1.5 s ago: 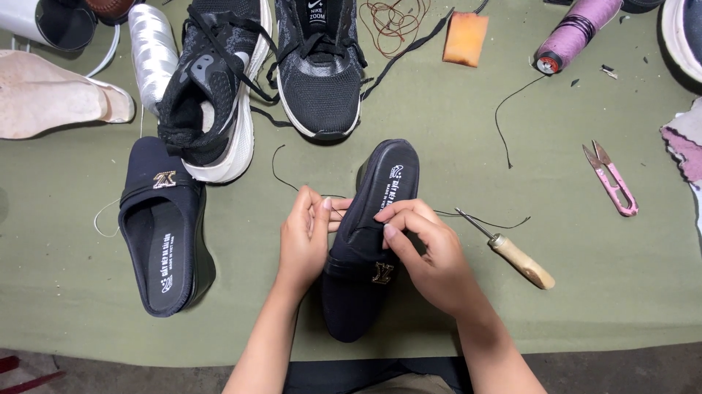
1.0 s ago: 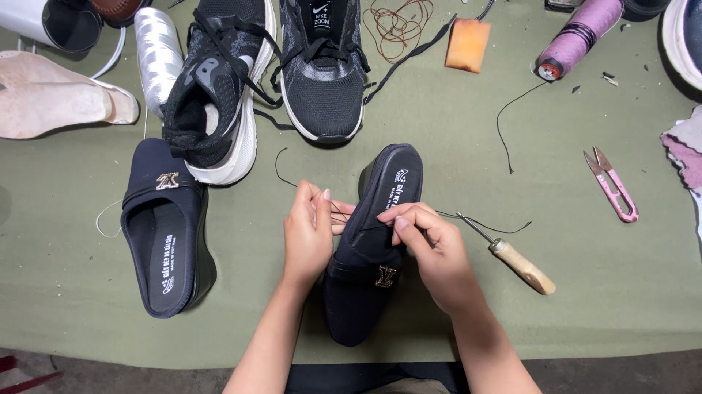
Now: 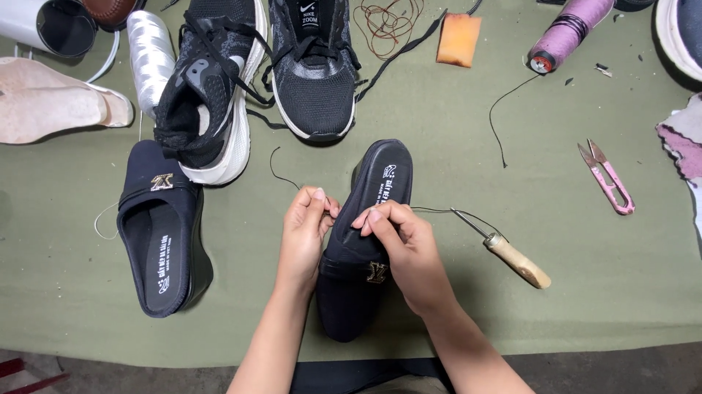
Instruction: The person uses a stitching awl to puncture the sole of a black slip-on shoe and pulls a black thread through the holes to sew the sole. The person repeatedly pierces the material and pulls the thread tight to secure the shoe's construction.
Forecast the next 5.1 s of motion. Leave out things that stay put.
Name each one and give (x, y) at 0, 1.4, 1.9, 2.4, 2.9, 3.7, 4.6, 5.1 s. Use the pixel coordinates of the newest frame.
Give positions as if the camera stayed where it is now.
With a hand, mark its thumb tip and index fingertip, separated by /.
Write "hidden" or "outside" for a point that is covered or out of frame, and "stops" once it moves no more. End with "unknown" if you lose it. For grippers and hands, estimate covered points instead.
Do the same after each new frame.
black slip-on wedge shoe: (363, 243) (385, 240) (387, 237) (389, 237) (389, 239) (374, 235) stops
black sewing thread: (338, 212) (363, 207) (322, 207) (322, 204) (318, 203) (407, 182) (403, 190) (327, 180)
left hand: (318, 192)/(325, 208) (349, 188)/(357, 208) (352, 203)/(362, 222) (350, 205)/(361, 221) (348, 194)/(358, 215) (373, 178)/(399, 179) (365, 158)/(392, 167) (348, 143)/(364, 153)
right hand: (371, 213)/(363, 238) (420, 205)/(416, 223) (415, 207)/(415, 234) (417, 208)/(414, 236) (431, 209)/(410, 227) (439, 186)/(421, 192) (434, 182)/(423, 195) (464, 178)/(455, 191)

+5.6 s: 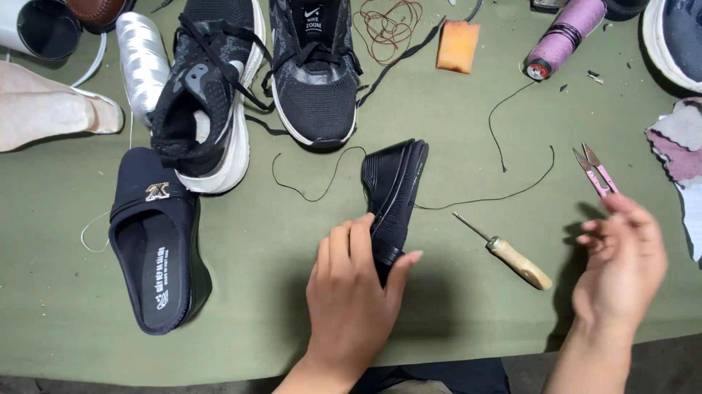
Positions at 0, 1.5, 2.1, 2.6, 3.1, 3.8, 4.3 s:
wooden-handled stitching awl: (505, 252) (440, 261) (434, 251) (441, 251) (438, 247) (439, 240) (433, 234)
left hand: (413, 253)/(372, 221) (371, 213)/(369, 214) (362, 210)/(357, 212) (360, 205)/(368, 197) (368, 196)/(366, 199) (372, 208)/(378, 205) (372, 198)/(369, 197)
right hand: (608, 221)/(610, 206) (440, 270)/(435, 246) (440, 251)/(437, 244) (439, 257)/(436, 231) (437, 253)/(432, 232) (445, 248)/(467, 268) (439, 238)/(462, 249)

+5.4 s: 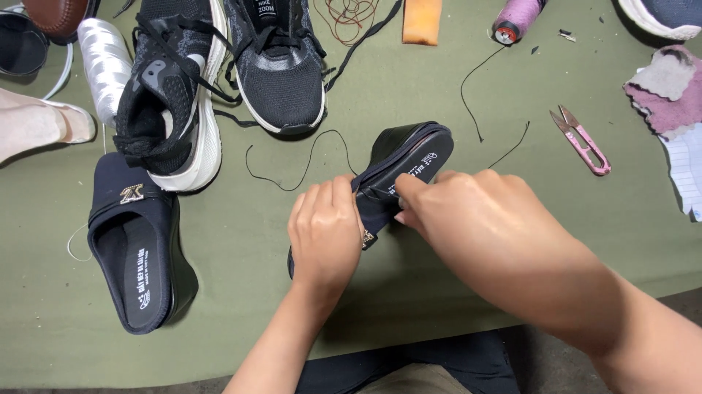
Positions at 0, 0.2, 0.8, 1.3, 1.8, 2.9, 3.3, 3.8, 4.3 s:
black slip-on wedge shoe: (373, 201) (374, 202) (375, 203) (388, 205) (393, 200) (387, 188) (381, 188) stops
wooden-handled stitching awl: (400, 202) (399, 200) (397, 201) (429, 244) (428, 246) (438, 249) (430, 249) (431, 249) (419, 237)
left hand: (337, 189)/(348, 188) (339, 191)/(349, 189) (345, 190)/(351, 188) (378, 204)/(373, 205) (378, 232)/(389, 213) (366, 211)/(371, 202) (365, 212)/(366, 202) (366, 208)/(367, 200) (363, 207)/(366, 199)
right hand: (411, 214)/(439, 212) (409, 202)/(440, 212) (435, 225)/(427, 221) (451, 259)/(422, 228) (428, 257)/(432, 232) (437, 251)/(429, 247) (430, 253)/(426, 244) (435, 245)/(426, 240) (425, 240)/(423, 229)

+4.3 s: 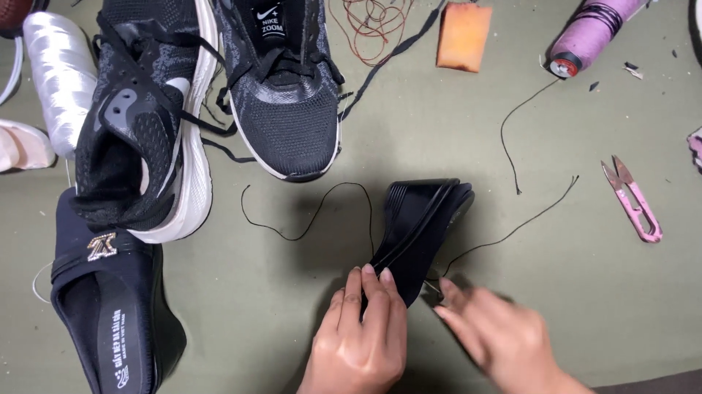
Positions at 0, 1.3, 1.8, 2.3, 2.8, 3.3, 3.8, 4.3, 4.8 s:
black slip-on wedge shoe: (403, 258) (414, 240) (447, 217) (449, 210) (447, 203) (446, 204) (442, 204) (443, 208) (451, 216)
wooden-handled stitching awl: (438, 299) (455, 290) (467, 272) (468, 265) (468, 258) (466, 256) (464, 254) (479, 262) (472, 266)
left hand: (381, 286)/(385, 275) (381, 254)/(391, 234) (413, 236)/(419, 215) (410, 230)/(418, 209) (408, 225)/(418, 207) (409, 226)/(416, 206) (406, 227)/(414, 205) (411, 227)/(417, 210) (414, 235)/(423, 219)
right hand: (445, 306)/(442, 289) (459, 298)/(465, 277) (468, 286)/(473, 268) (467, 273)/(476, 259) (470, 263)/(478, 251) (465, 267)/(476, 251) (461, 261)/(471, 250) (471, 264)/(477, 250) (470, 278)/(481, 263)

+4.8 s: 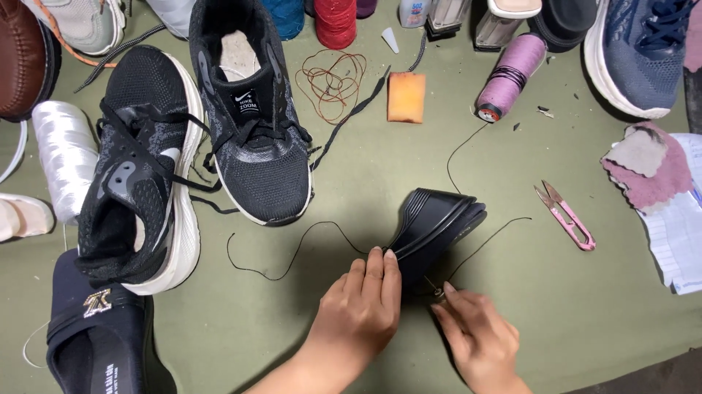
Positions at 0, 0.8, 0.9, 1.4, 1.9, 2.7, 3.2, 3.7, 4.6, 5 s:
black slip-on wedge shoe: (411, 252) (407, 266) (407, 269) (399, 267) (388, 262) (389, 261) (391, 259) (392, 262) (389, 286) (389, 286)
wooden-handled stitching awl: (441, 294) (440, 306) (440, 308) (433, 303) (421, 293) (418, 289) (421, 281) (424, 286) (430, 313) (429, 311)
black sewing thread: (361, 252) (361, 252) (361, 252) (361, 252) (361, 252) (361, 252) (361, 252) (361, 252) (382, 264) (381, 260)
left hand: (382, 271)/(388, 257) (377, 293)/(384, 274) (376, 291)/(384, 274) (371, 286)/(377, 267) (353, 286)/(363, 264) (357, 279)/(364, 261) (358, 278)/(365, 258) (363, 275)/(367, 260) (379, 271)/(370, 271) (383, 264)/(368, 265)
right hand: (441, 306)/(448, 292) (445, 306)/(437, 299) (447, 304)/(435, 300) (439, 301)/(429, 300) (428, 292)/(423, 294) (422, 296)/(426, 285) (422, 290)/(424, 285) (428, 282)/(428, 292) (432, 315)/(426, 308) (432, 315)/(425, 307)

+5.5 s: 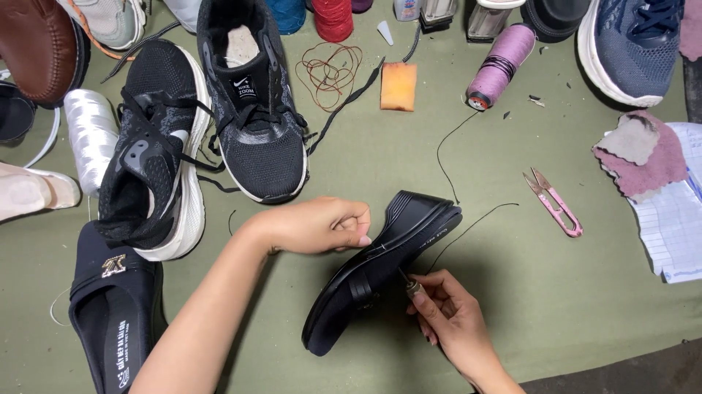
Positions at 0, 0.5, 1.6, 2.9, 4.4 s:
black slip-on wedge shoe: (378, 266) (378, 265) (381, 264) (385, 258) (366, 272)
wooden-handled stitching awl: (416, 291) (415, 289) (414, 287) (411, 294) (401, 302)
black sewing thread: (371, 243) (388, 234) (390, 238) (363, 235) (343, 248)
left hand: (366, 242)/(353, 244) (388, 231)/(376, 232) (385, 239)/(381, 254) (376, 255)/(371, 264) (343, 276)/(350, 278)
right hand: (417, 294)/(411, 287) (416, 292)/(410, 286) (415, 292)/(410, 286) (414, 304)/(415, 298) (407, 311)/(406, 308)

